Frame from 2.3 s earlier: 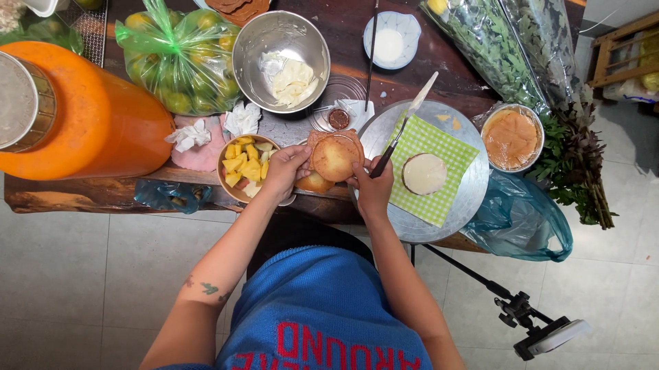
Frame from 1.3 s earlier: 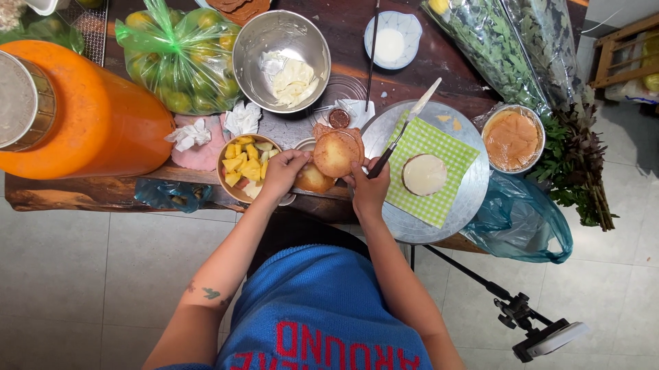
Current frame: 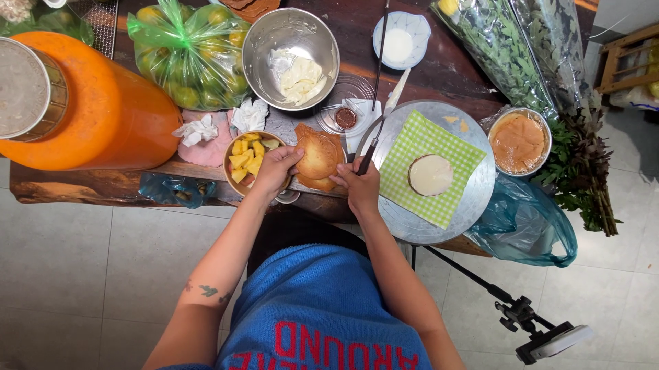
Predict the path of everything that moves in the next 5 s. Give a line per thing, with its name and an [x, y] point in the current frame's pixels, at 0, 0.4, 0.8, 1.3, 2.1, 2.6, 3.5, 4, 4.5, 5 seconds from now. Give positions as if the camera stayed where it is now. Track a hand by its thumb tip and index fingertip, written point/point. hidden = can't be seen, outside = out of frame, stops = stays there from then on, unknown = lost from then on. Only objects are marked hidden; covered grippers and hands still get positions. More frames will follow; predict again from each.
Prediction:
round golden sponge cake layer: [318, 158] [313, 158] [304, 159] [309, 176] [344, 168] [424, 186] [427, 165] [446, 176] stops
palette knife with dark handle: [382, 123] [378, 123] [351, 115] [362, 102] [411, 139] [471, 205] [434, 236] [439, 238] [425, 236] [433, 244]
thin brown cake crust scrap: [317, 137] [313, 136] [311, 139] [324, 154] [327, 156] stops
left hand: [300, 151]/[305, 154] [297, 150]/[301, 153] [294, 150]/[295, 150] [305, 166]/[305, 164] [334, 156]/[334, 142] [398, 207]/[420, 155] [401, 185]/[425, 138] [421, 228]/[428, 190] [416, 274]/[418, 267] [417, 278]/[427, 265]
right hand: [341, 166]/[354, 168] [338, 166]/[352, 168] [336, 164]/[346, 162] [327, 148]/[344, 150] [363, 177]/[373, 181] [417, 213]/[424, 208] [409, 249]/[409, 246] [409, 251]/[408, 255] [394, 276]/[410, 259] [415, 289]/[413, 273]

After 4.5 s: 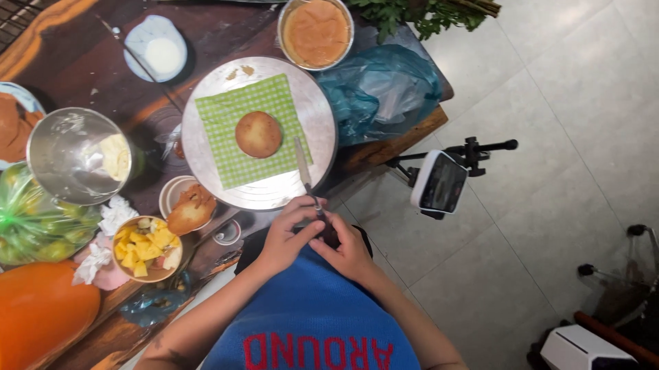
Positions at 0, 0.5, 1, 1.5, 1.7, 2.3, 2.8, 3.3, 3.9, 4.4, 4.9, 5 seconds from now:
round golden sponge cake layer: [258, 134] [258, 134] [270, 134] [269, 134] [240, 153] stops
palette knife with dark handle: [308, 188] [327, 186] [343, 180] [340, 181] [347, 179] [295, 215] [252, 276] [261, 275] [287, 246] [243, 238] [185, 238] [180, 233]
long thin black-handled brush: [144, 68] [144, 68] [144, 68] [144, 68] [144, 68] [144, 68] [144, 68] [144, 68] [144, 68] [144, 68] [193, 56] [199, 58]
left hand: [320, 226]/[321, 218] [333, 226]/[333, 208] [263, 158]/[284, 116] [266, 168]/[280, 112] [273, 174]/[257, 119] [310, 254]/[316, 242] [270, 303]/[273, 295] [279, 302]/[281, 293] [308, 269]/[306, 263] [265, 264]/[266, 262] [191, 263]/[185, 257] [186, 256]/[181, 251]
right hand: [314, 240]/[321, 215] [349, 232]/[340, 221] [360, 224]/[351, 216] [357, 224]/[349, 215] [357, 223]/[350, 216] [314, 258]/[306, 246] [314, 307]/[309, 290] [460, 248]/[487, 235] [468, 197]/[494, 175] [219, 178]/[209, 168] [228, 83]/[228, 72] [232, 83]/[231, 72]

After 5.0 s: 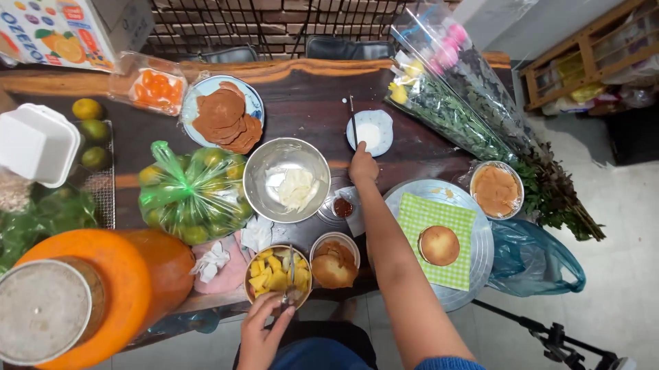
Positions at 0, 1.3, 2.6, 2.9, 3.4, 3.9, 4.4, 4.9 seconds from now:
palette knife with dark handle: [291, 282] [308, 263] [366, 294] [353, 285] [308, 285] [292, 268] [327, 274] [367, 291]
long thin black-handled brush: [354, 129] [375, 175] [465, 352] [459, 347] [368, 182] [357, 175] [443, 279] [468, 329]
left hand: [291, 310]/[285, 302] [305, 295]/[301, 286] [359, 325]/[350, 314] [346, 319]/[338, 309] [306, 315]/[300, 306] [290, 301]/[283, 292] [320, 302]/[315, 293] [358, 324]/[352, 313]
right hand: [359, 157]/[362, 149] [375, 178]/[371, 173] [453, 360]/[444, 343] [450, 351]/[437, 339] [366, 189]/[362, 181] [356, 177]/[355, 173] [446, 297]/[437, 280] [462, 335]/[453, 321]

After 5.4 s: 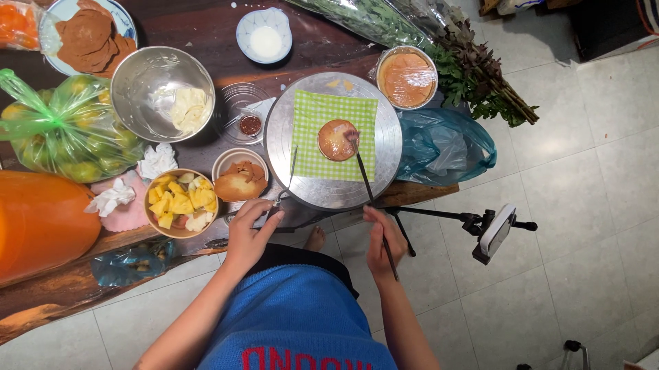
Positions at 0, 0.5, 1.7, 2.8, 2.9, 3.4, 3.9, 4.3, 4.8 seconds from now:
palette knife with dark handle: [287, 186] [281, 183] [245, 196] [251, 183] [259, 187] [273, 203] [284, 202] [291, 205] [283, 201]
long thin black-handled brush: [373, 203] [357, 196] [280, 69] [374, 187] [370, 202] [370, 196] [388, 231] [390, 234] [397, 226]
left hand: [279, 216]/[272, 207] [274, 214]/[266, 206] [243, 223]/[238, 216] [246, 211]/[242, 204] [255, 215]/[248, 209] [269, 235]/[262, 228] [279, 233]/[271, 225] [285, 236]/[278, 227] [276, 233]/[268, 225]
right hand: [380, 222]/[372, 208] [364, 208]/[356, 199] [287, 85]/[287, 73] [389, 205]/[391, 198] [383, 220]/[385, 212] [377, 207]/[376, 198] [394, 242]/[393, 235] [395, 242]/[394, 237] [404, 238]/[404, 231]

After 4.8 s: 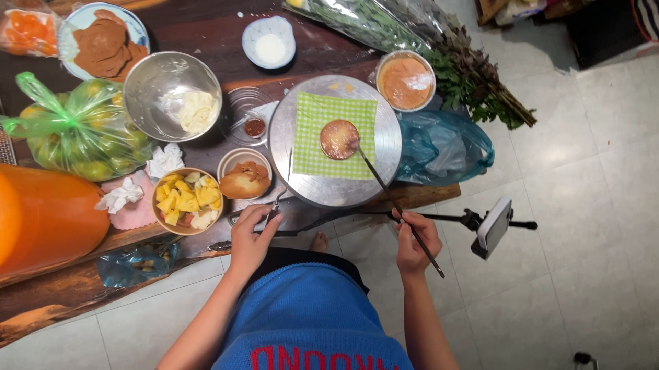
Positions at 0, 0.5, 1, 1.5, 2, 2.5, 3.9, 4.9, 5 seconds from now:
palette knife with dark handle: [286, 188] [224, 192] [203, 190] [251, 153] [359, 180] [384, 181] [343, 169] [256, 101] [257, 100]
long thin black-handled brush: [396, 208] [277, 48] [280, 59] [269, 48] stops
steel mixing bowl of cream: [172, 97] [172, 97] [172, 97] [172, 97] [172, 97] [172, 97] [172, 97] [204, 102] [200, 98]
left hand: [279, 218]/[272, 211] [222, 221]/[214, 214] [206, 203]/[200, 198] [242, 180]/[238, 171] [350, 202]/[348, 193] [376, 205]/[373, 197] [359, 206]/[360, 196] [186, 150]/[153, 122] [181, 148]/[147, 116]
right hand: [405, 223]/[405, 216] [278, 82]/[275, 72] [289, 95]/[293, 90] [351, 200]/[350, 188] [497, 262]/[517, 256] [491, 254]/[508, 244] [355, 225]/[361, 196] [287, 109]/[287, 102] [288, 109]/[286, 102]

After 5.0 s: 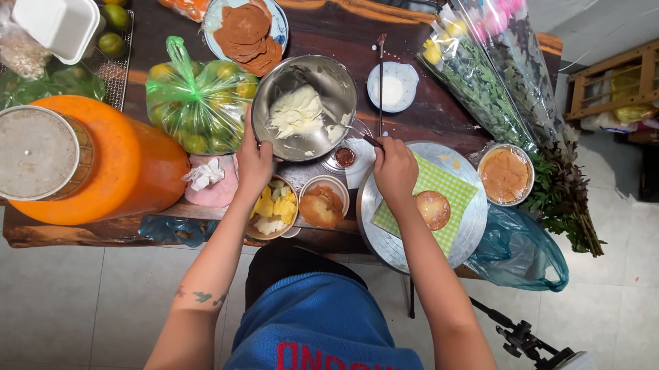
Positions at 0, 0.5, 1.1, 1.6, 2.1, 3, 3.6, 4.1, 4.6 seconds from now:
palette knife with dark handle: [352, 127] [349, 144] [337, 154] [440, 233] [430, 242] [382, 168] [346, 180] [348, 175] [435, 238]
steel mixing bowl of cream: [304, 107] [316, 110] [309, 107] [285, 100] [282, 101] [344, 132] [339, 130] [312, 112] [285, 105]
left hand: [263, 142]/[248, 103] [268, 145]/[254, 103] [271, 143]/[258, 110] [262, 132]/[260, 116] [258, 129]/[259, 118] [288, 159]/[286, 112] [284, 161]/[279, 112] [274, 145]/[275, 118] [263, 135]/[264, 125]
right hand: [378, 149]/[380, 142] [376, 160]/[378, 153] [367, 176]/[363, 173] [448, 274]/[451, 267] [441, 276]/[449, 273] [407, 203]/[412, 195] [375, 203]/[375, 196] [378, 207]/[370, 204] [445, 278]/[451, 271]

